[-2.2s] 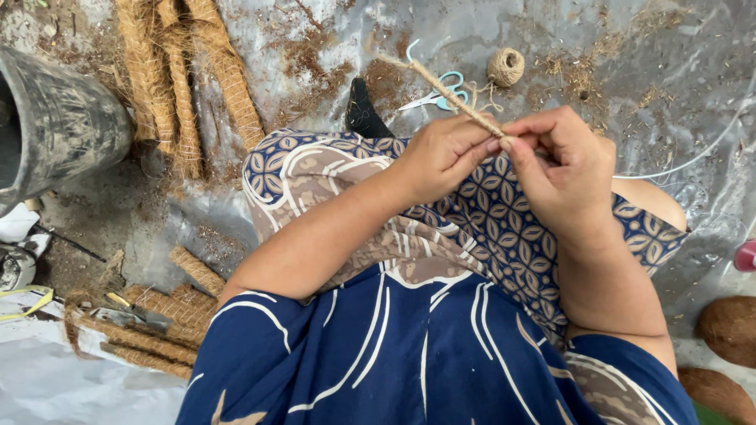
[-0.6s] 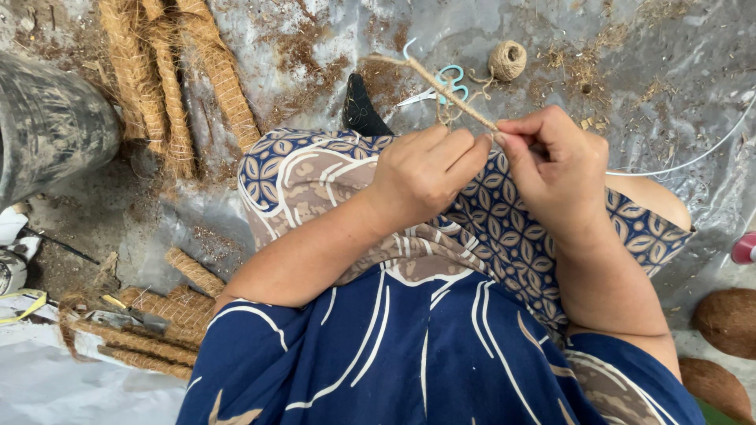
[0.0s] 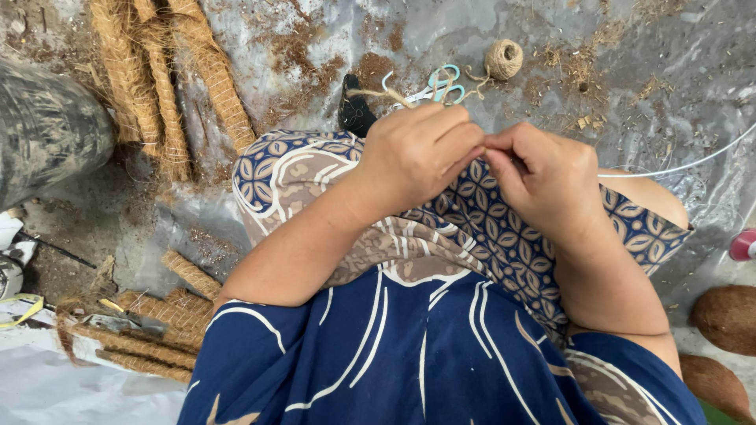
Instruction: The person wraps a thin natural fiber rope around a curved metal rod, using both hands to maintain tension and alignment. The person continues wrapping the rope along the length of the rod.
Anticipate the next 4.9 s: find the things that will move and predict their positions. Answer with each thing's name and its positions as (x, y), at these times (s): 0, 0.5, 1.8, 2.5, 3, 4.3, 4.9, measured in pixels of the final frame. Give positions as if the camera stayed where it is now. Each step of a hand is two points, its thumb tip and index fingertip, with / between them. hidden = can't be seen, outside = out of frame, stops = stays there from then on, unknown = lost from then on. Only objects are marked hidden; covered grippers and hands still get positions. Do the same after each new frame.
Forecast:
curved light-blue metal rod: (626, 177) (612, 179) (651, 172) (640, 174) (622, 170) (474, 29) outside
thin natural fiber rope: (402, 100) (467, 139) (466, 90) (450, 105) (430, 103) outside outside
left hand: (480, 149)/(470, 141) (461, 135)/(458, 136) (498, 133)/(518, 122) (473, 148)/(466, 149) (458, 138)/(471, 141) outside outside
right hand: (486, 149)/(494, 143) (468, 161)/(471, 153) (519, 121)/(529, 127) (507, 139)/(517, 130) (492, 142)/(488, 131) (631, 222)/(668, 209) unknown

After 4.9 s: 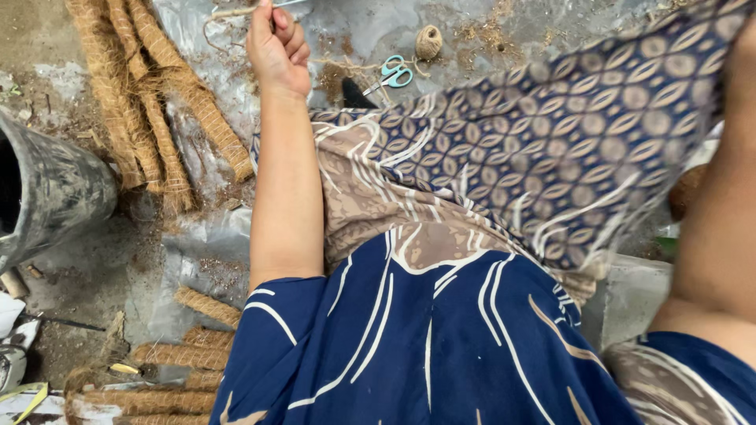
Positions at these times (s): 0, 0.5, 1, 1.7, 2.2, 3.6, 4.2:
curved light-blue metal rod: (293, 2) (252, 8) (356, 2) outside outside (429, 71) (429, 69)
thin natural fiber rope: (236, 12) (239, 9) (254, 11) (251, 15) (253, 20) (249, 63) (248, 65)
left hand: outside/(276, 8) outside/(283, 8) outside/(300, 11) outside/(296, 8) outside/(290, 16) (285, 68)/(297, 97) (281, 69)/(295, 97)

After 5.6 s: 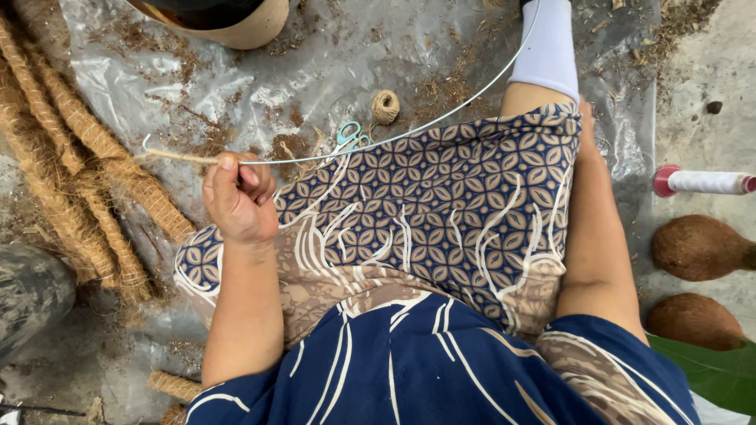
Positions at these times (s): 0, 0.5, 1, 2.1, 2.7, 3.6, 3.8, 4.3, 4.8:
left hand: (226, 158)/(245, 182) (232, 157)/(252, 181) (224, 151)/(243, 175) (236, 144)/(255, 169) (234, 149)/(253, 172) (234, 143)/(253, 167) (228, 143)/(249, 168) (227, 145)/(248, 169) (225, 149)/(247, 171)
right hand: (545, 98)/(550, 89) (542, 118)/(543, 115) (589, 102)/(578, 101) (513, 88)/(531, 76) (509, 95)/(528, 82) (541, 113)/(544, 98) (577, 107)/(590, 99) (573, 140)/(579, 129) (558, 94)/(559, 84)

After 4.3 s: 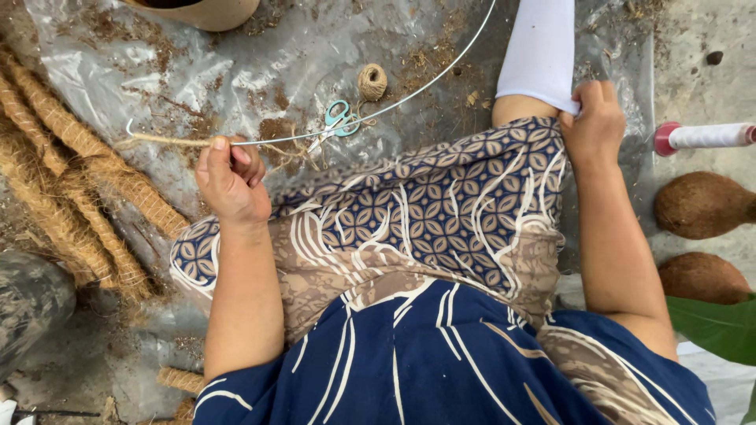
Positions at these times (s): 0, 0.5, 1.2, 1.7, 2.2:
right hand: (570, 104)/(576, 91) (552, 58)/(552, 47) (523, 75)/(516, 71) (495, 88)/(485, 88) (571, 81)/(558, 79)

